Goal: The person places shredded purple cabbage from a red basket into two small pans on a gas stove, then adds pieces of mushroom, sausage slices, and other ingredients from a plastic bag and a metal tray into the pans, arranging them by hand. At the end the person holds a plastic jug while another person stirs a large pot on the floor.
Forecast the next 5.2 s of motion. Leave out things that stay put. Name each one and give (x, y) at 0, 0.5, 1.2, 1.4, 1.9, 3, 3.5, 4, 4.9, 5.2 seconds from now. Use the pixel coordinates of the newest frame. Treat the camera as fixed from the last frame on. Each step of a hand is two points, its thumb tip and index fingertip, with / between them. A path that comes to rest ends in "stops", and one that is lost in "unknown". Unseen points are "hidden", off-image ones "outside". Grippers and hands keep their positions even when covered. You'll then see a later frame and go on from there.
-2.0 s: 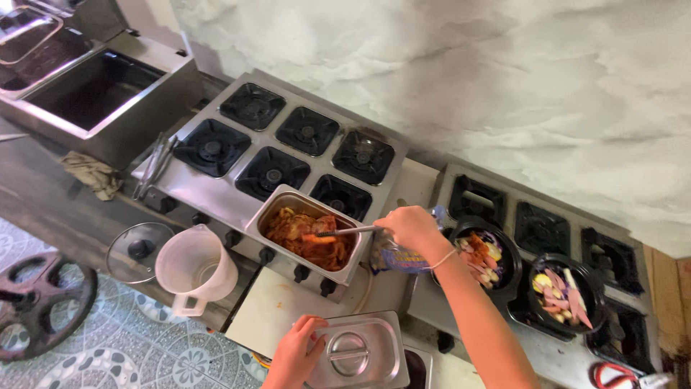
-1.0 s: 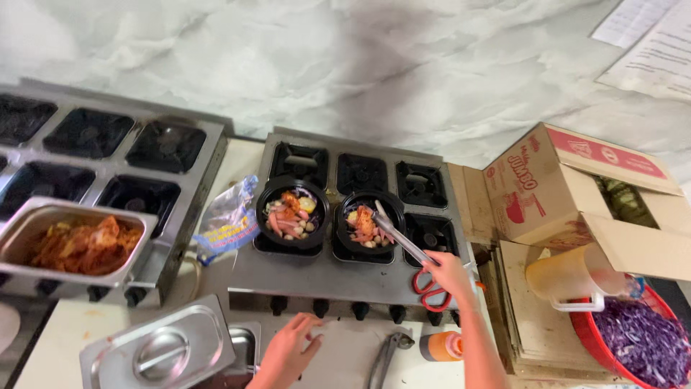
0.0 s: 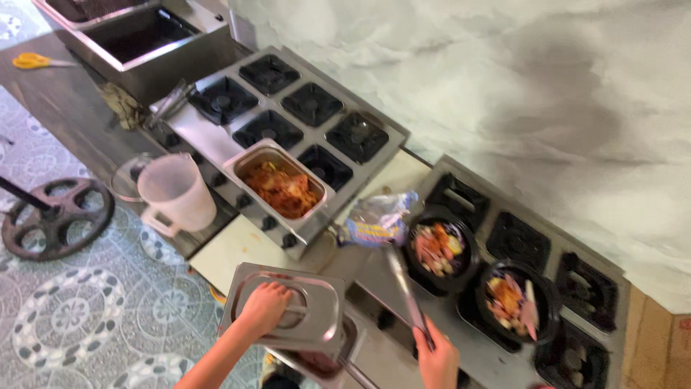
metal tongs: (408, 294) (381, 297) (297, 347) (318, 351) (318, 351) (318, 351) hidden hidden hidden hidden
rectangular steel tray lid: (285, 308) (274, 186) (275, 198) (270, 195) (270, 195) (270, 195) hidden hidden hidden hidden
orange-tinted plastic jug: outside outside outside outside outside (570, 319) (131, 386) outside outside outside
left hand: (282, 310)/(291, 293) (277, 199)/(279, 192) (294, 251)/(303, 237) (327, 318)/(338, 308) outside outside outside outside outside outside
right hand: (415, 327)/(426, 311) (382, 339)/(400, 326) (320, 371)/(319, 368) outside outside (442, 343)/(456, 343) unknown

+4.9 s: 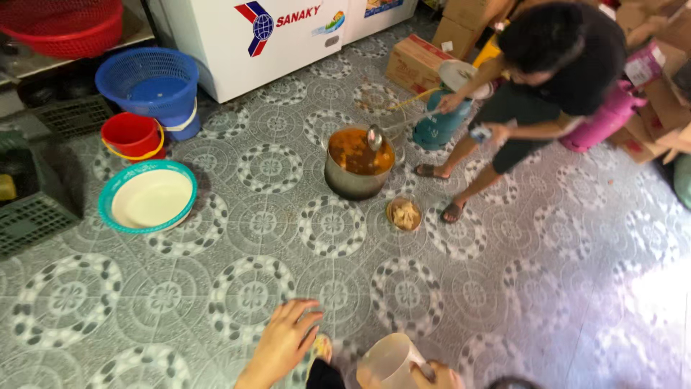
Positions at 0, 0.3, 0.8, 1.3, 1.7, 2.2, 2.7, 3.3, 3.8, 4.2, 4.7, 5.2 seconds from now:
orange-tinted plastic jug: (393, 365) (401, 240) (364, 180) (367, 144) (371, 136) (355, 139) (353, 147) (345, 148) (351, 148) (335, 141) (338, 148) (340, 152)
left hand: (314, 332)/(317, 319) (299, 264)/(302, 255) (300, 159)/(303, 151) (320, 122)/(323, 115) (320, 104)/(322, 97) (307, 102)/(309, 96) (306, 105)/(308, 99) (299, 113)/(302, 107) (302, 115)/(304, 111) (303, 110)/(305, 104) (306, 113)/(308, 106) (307, 115)/(309, 109)
right hand: (412, 361)/(421, 355) (396, 247)/(405, 245) (361, 183)/(371, 192) (367, 144)/(376, 152) (362, 141)/(371, 147) (355, 143)/(362, 151) (353, 151)/(361, 159) (340, 146)/(348, 153) (346, 147)/(352, 154) (334, 144)/(340, 150) (337, 154)/(342, 159) (341, 157)/(346, 163)

